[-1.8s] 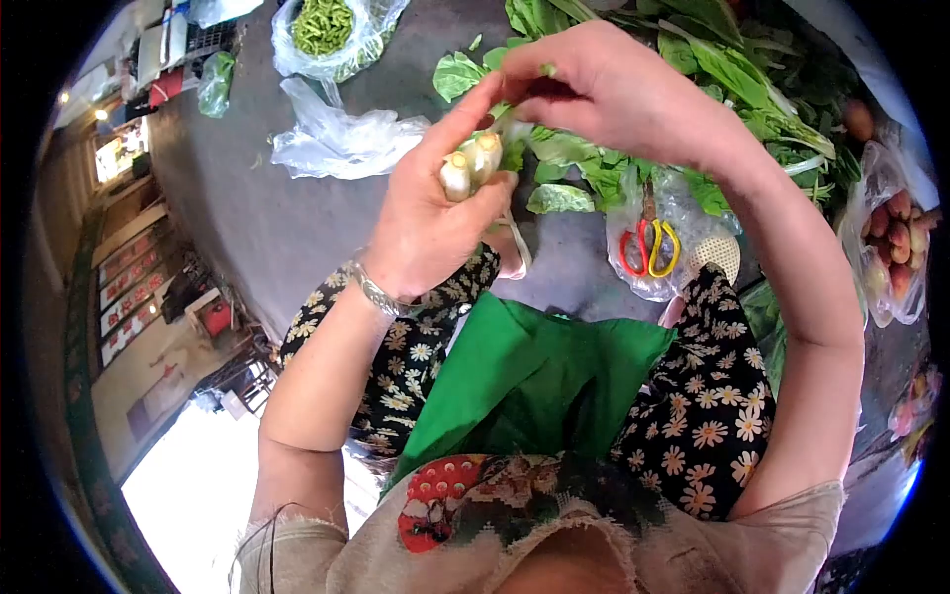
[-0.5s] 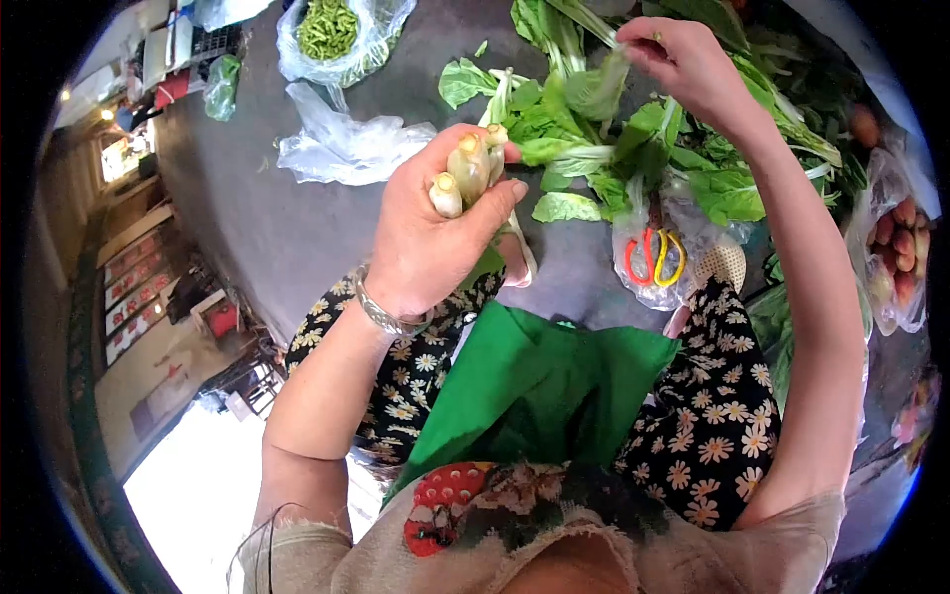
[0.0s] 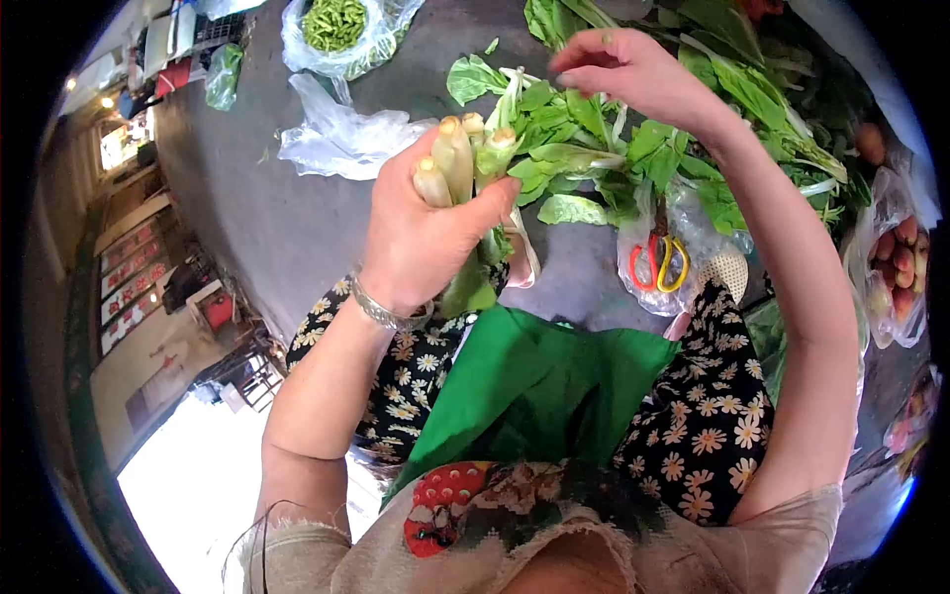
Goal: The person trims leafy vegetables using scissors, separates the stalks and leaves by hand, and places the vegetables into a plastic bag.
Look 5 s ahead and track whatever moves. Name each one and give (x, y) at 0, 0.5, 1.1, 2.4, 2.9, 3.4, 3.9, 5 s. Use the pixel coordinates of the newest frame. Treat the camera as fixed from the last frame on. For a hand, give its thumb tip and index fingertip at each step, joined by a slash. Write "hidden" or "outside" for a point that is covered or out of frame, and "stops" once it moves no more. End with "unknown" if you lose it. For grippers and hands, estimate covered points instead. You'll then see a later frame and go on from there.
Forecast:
bunch of leafy greens: (466, 186) (462, 187) (492, 193) (473, 208) (483, 205) (443, 199) (410, 188) (445, 199)
leafy green stalk: (497, 160) (491, 187) (521, 195) hidden hidden hidden hidden hidden
leafy green stalk: (591, 116) (592, 109) (561, 74) hidden hidden hidden hidden hidden
leafy green stalk: (594, 15) (594, 15) (594, 15) (587, 11) (530, 111) (458, 149) (452, 141) hidden
leafy green stalk: (555, 22) (555, 22) (555, 22) (555, 22) (555, 22) (555, 22) (553, 19) (517, 26)
left hand: (514, 193)/(504, 156) (520, 213)/(501, 183) (529, 217)/(522, 189) (495, 253)/(504, 182) (507, 231)/(522, 107) (464, 222)/(464, 163) (450, 208)/(443, 144) (485, 221)/(485, 152)
right hand: (568, 81)/(562, 74) (634, 117)/(622, 102) (648, 104)/(630, 100) (637, 53)/(642, 56) (543, 135)/(555, 134) (607, 109)/(611, 102) (601, 84)/(613, 77) (624, 67)/(603, 54)

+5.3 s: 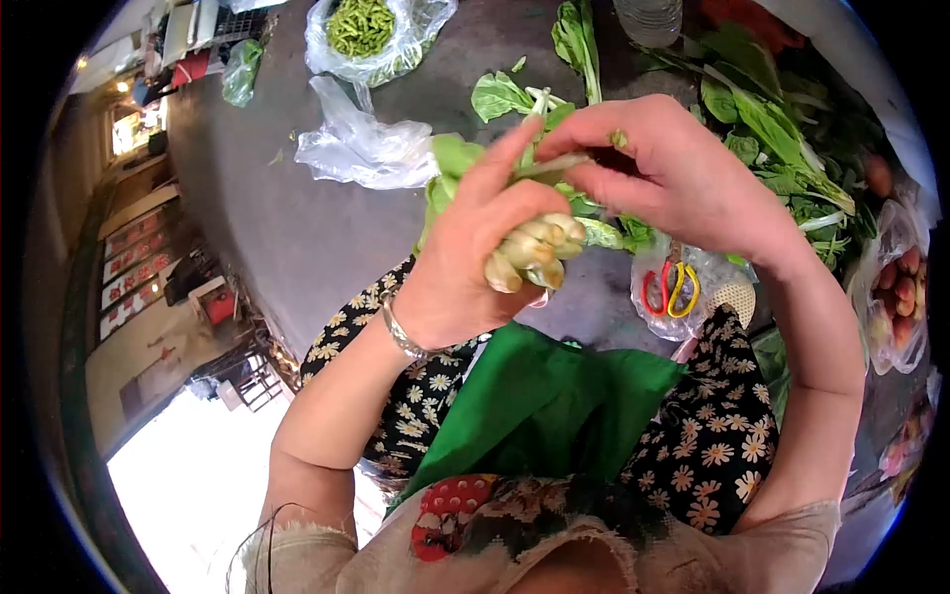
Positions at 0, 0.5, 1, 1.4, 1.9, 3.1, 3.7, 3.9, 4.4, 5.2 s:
bunch of leafy greens: (520, 245) (518, 260) (492, 251) (486, 234) (473, 240) (482, 227) (495, 241) (503, 242) (503, 257) (489, 243)
leafy green stalk: (512, 163) (539, 171) hidden hidden hidden hidden hidden hidden hidden hidden
leafy green stalk: (579, 48) (579, 48) (568, 43) (540, 91) hidden hidden hidden hidden hidden hidden
large leafy green stalk: hidden (591, 144) (591, 144) (591, 144) (591, 144) (577, 158) (582, 211) (583, 223) (543, 254) (555, 251)
leafy green stalk: hidden hidden hidden hidden hidden hidden hidden hidden (581, 123) (566, 95)
left hand: (531, 271)/(563, 210) (536, 310)/(550, 233) (516, 305)/(511, 167) (495, 269)/(501, 199) (493, 278)/(497, 206) (509, 242)/(492, 147) (523, 266)/(515, 185) (525, 271)/(520, 190) (517, 315)/(484, 119) (495, 292)/(497, 178)
right hand: (578, 176)/(554, 158) (639, 107)/(642, 99) (595, 103)/(611, 99) (588, 64)/(583, 55) (555, 102)/(558, 94) (571, 122)/(554, 112) (555, 151)/(526, 127) (555, 189)/(519, 155) (618, 83)/(611, 65) (608, 126)/(611, 123)

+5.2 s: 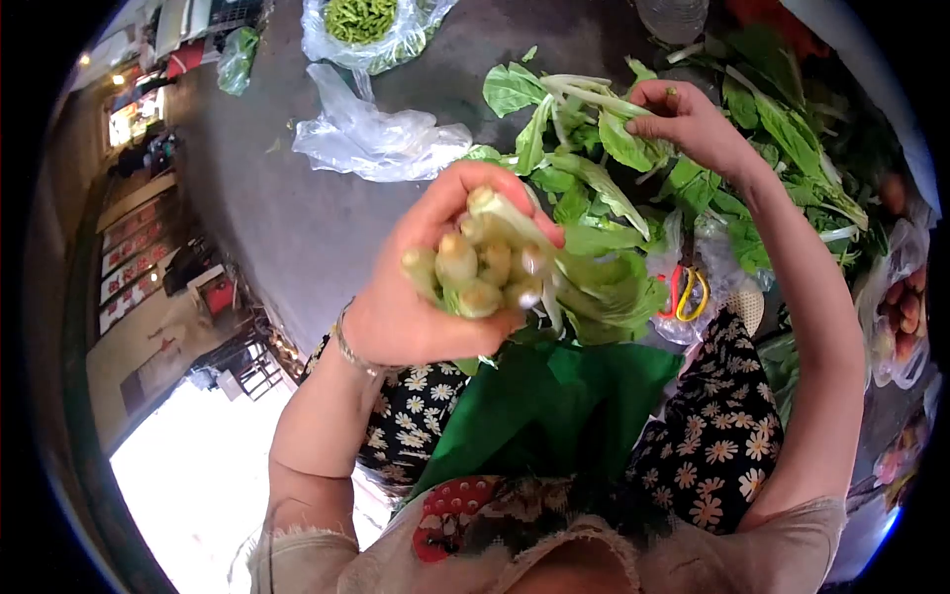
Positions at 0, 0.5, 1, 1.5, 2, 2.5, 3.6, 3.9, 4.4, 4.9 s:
bunch of leafy greens: (512, 270) (523, 292) (548, 327) (549, 327) (518, 311) (514, 325) (561, 363) (548, 392) (489, 357) (495, 361)
large leafy green stalk: (579, 275) (620, 310) hidden hidden hidden hidden hidden hidden hidden hidden
leafy green stalk: (606, 107) (581, 279) (636, 360) (596, 310) (533, 274) hidden hidden hidden hidden hidden
leafy green stalk: (601, 186) (601, 186) (601, 186) (601, 186) (601, 186) (618, 167) (605, 312) (602, 334) hidden hidden
leafy green stalk: (533, 134) (533, 134) (533, 134) (533, 134) (533, 134) (533, 134) (533, 134) (533, 134) (528, 127) (514, 142)
left hand: (517, 323)/(522, 197) (490, 279)/(508, 150) (550, 373)/(587, 255) (546, 377)/(586, 286) (507, 357)/(509, 189) (511, 375)/(537, 251) (550, 411)/(588, 325) (547, 446)/(584, 340) (509, 405)/(541, 319) (519, 407)/(542, 312)
right hand: (631, 128)/(633, 125) (619, 246)/(604, 226) (591, 309)/(543, 188) (597, 292)/(563, 250) (652, 147)/(657, 135) (651, 174)/(652, 183) (612, 288)/(613, 285) (624, 195)/(629, 179) (552, 162)/(542, 149) (569, 148)/(576, 139)

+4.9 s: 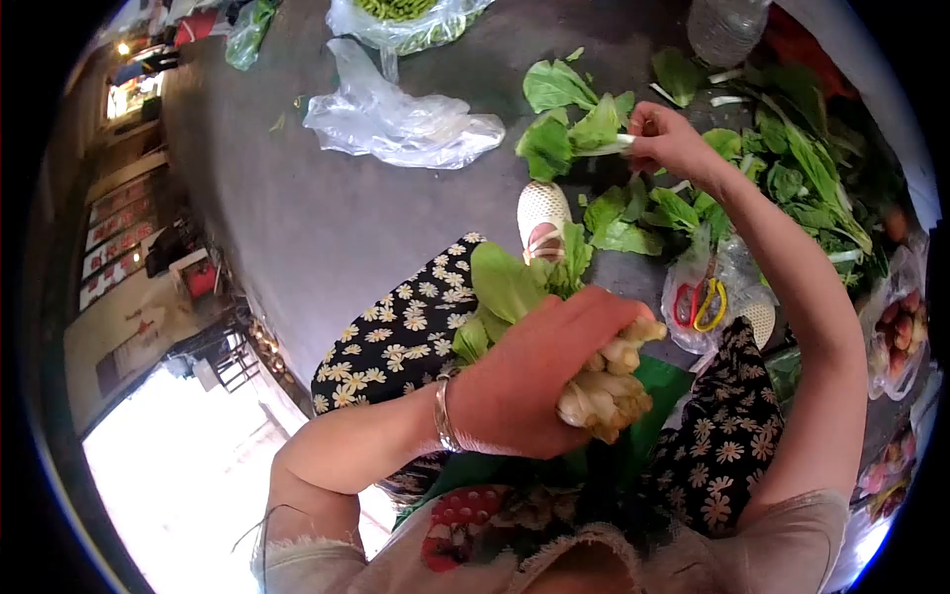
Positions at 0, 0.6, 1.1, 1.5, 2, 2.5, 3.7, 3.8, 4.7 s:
bunch of leafy greens: (586, 371) (667, 385) (688, 407) (683, 371) (682, 305) (684, 324) (708, 405) (717, 433) outside
red and yellow scissors: (702, 290) (702, 290) (702, 290) (702, 290) (702, 290) (702, 290) (711, 286) (718, 288) outside
leafy green stalk: (582, 137) (753, 261) (742, 371) (728, 342) hidden hidden hidden hidden hidden
left hand: (604, 420)/(649, 317) (655, 426)/(723, 353) (658, 459)/(730, 382) (640, 424)/(719, 350) (713, 395)/(750, 166) (727, 415)/(746, 259) (690, 474)/(703, 233) (688, 504)/(729, 234) outside
right hand: (625, 153)/(633, 144) (784, 263)/(781, 246) (746, 370)/(736, 350) (771, 264)/(758, 209) (653, 400)/(670, 251) (643, 415)/(662, 295) (707, 293)/(708, 299) (713, 299)/(716, 304) outside/(777, 532)

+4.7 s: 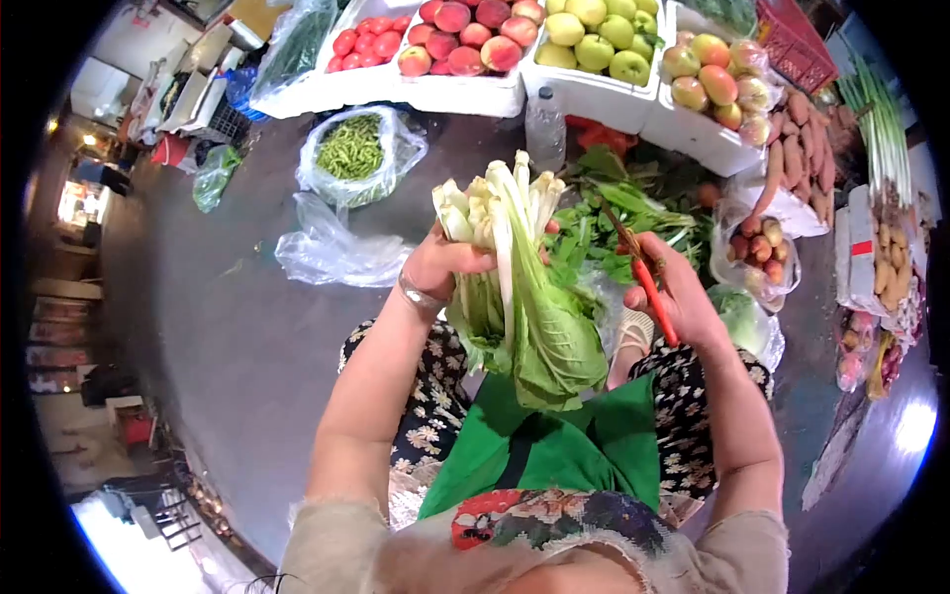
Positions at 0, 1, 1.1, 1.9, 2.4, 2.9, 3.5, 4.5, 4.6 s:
bunch of leafy greens: (520, 275) (533, 297) (533, 298) (530, 305) (536, 308) (528, 300) (529, 276) (529, 268) (528, 267)
left hand: (487, 263)/(530, 197) (489, 253)/(562, 214) (494, 253)/(562, 217) (483, 255)/(558, 228) (503, 290)/(566, 243) (507, 294)/(543, 224) (536, 292)/(553, 235) (541, 262)/(540, 204) (541, 260)/(536, 202)
right hand: (616, 304)/(630, 252) (628, 304)/(648, 235) (629, 307)/(645, 238) (629, 303)/(653, 272) (631, 316)/(651, 275) (634, 305)/(659, 275) (623, 310)/(654, 273) stops

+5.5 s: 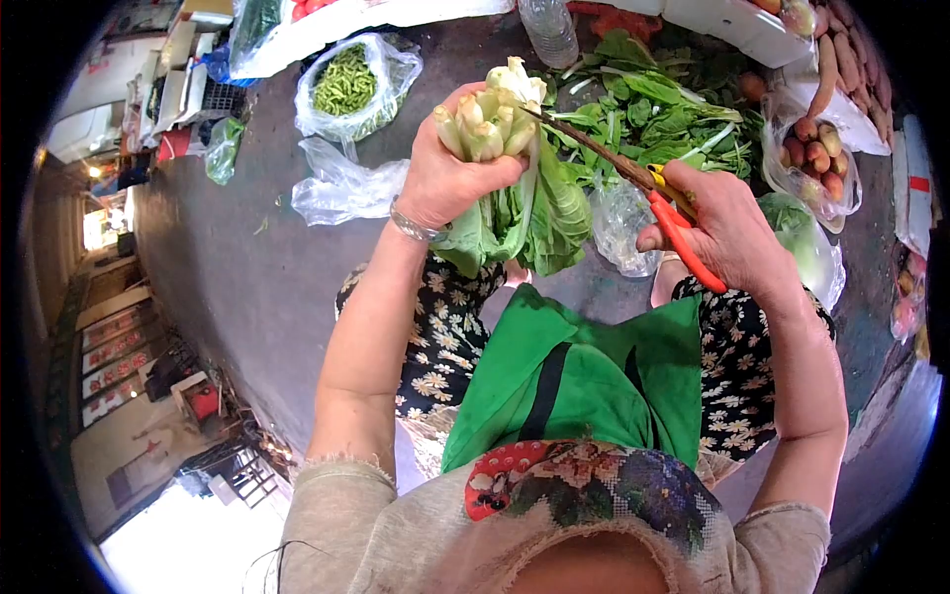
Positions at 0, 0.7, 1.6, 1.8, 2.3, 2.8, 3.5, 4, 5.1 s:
red and yellow scissors: (653, 187) (648, 173) (666, 160) (643, 176) (636, 182) (637, 180) (637, 182) (633, 182) (644, 170)
left hand: (525, 164)/(507, 93) (534, 181)/(531, 108) (528, 179)/(527, 105) (535, 179)/(531, 106) (546, 187)/(544, 119) (539, 179)/(536, 115) (544, 174)/(540, 119) (535, 158)/(516, 96) (532, 149)/(502, 97)
right hand: (635, 243)/(684, 203) (634, 229)/(676, 175) (643, 216)/(679, 172) (630, 247)/(661, 168) (624, 241)/(669, 198) (625, 241)/(665, 175) (618, 241)/(656, 187) (619, 246)/(664, 189) (626, 226)/(671, 174)

